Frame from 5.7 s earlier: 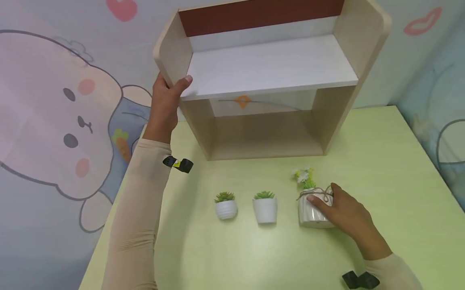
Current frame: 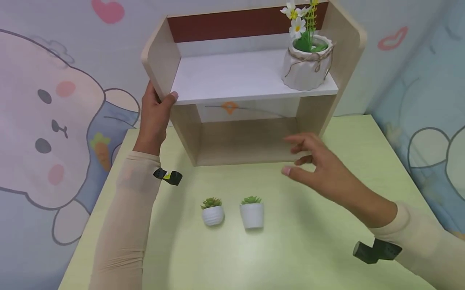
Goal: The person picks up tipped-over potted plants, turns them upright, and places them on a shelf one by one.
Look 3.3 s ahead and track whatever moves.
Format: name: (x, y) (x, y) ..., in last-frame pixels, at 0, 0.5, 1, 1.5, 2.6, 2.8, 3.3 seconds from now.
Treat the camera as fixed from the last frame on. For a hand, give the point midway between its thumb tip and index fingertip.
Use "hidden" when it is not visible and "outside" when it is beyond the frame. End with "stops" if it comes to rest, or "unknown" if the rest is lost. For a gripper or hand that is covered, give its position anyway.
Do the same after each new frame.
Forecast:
green succulent in tapered white pot: (252, 213) (252, 213) (252, 213) (252, 215) (261, 207) (261, 208) (260, 204)
right hand: (279, 154) (260, 197) (252, 205) (249, 208) (258, 204) (258, 205) (255, 200)

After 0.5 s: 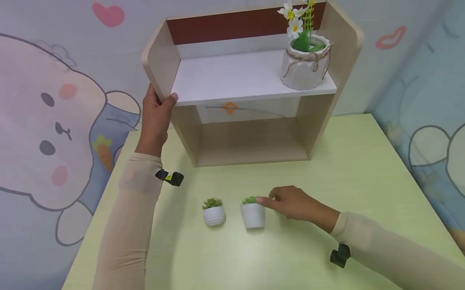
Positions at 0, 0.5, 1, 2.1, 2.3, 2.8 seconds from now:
green succulent in tapered white pot: (253, 213) (253, 212) (252, 214) (262, 206) (262, 207) (260, 203)
right hand: (261, 197) (252, 205) (249, 208) (259, 204) (259, 204) (256, 199)

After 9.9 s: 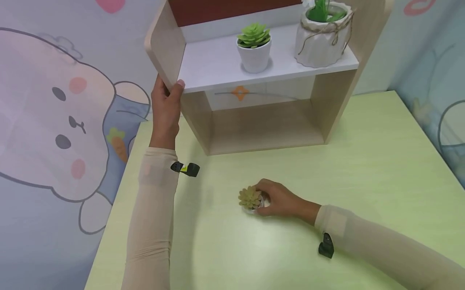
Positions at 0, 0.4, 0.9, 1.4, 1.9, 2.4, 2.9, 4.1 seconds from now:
yellowish succulent in round ribbed pot: (251, 200) (251, 200) (251, 200) (248, 183) (238, 140) (211, 92) (195, 61) (195, 60)
right hand: (250, 198) (249, 197) (248, 200) (246, 183) (238, 144) (213, 101) (195, 73) (194, 70)

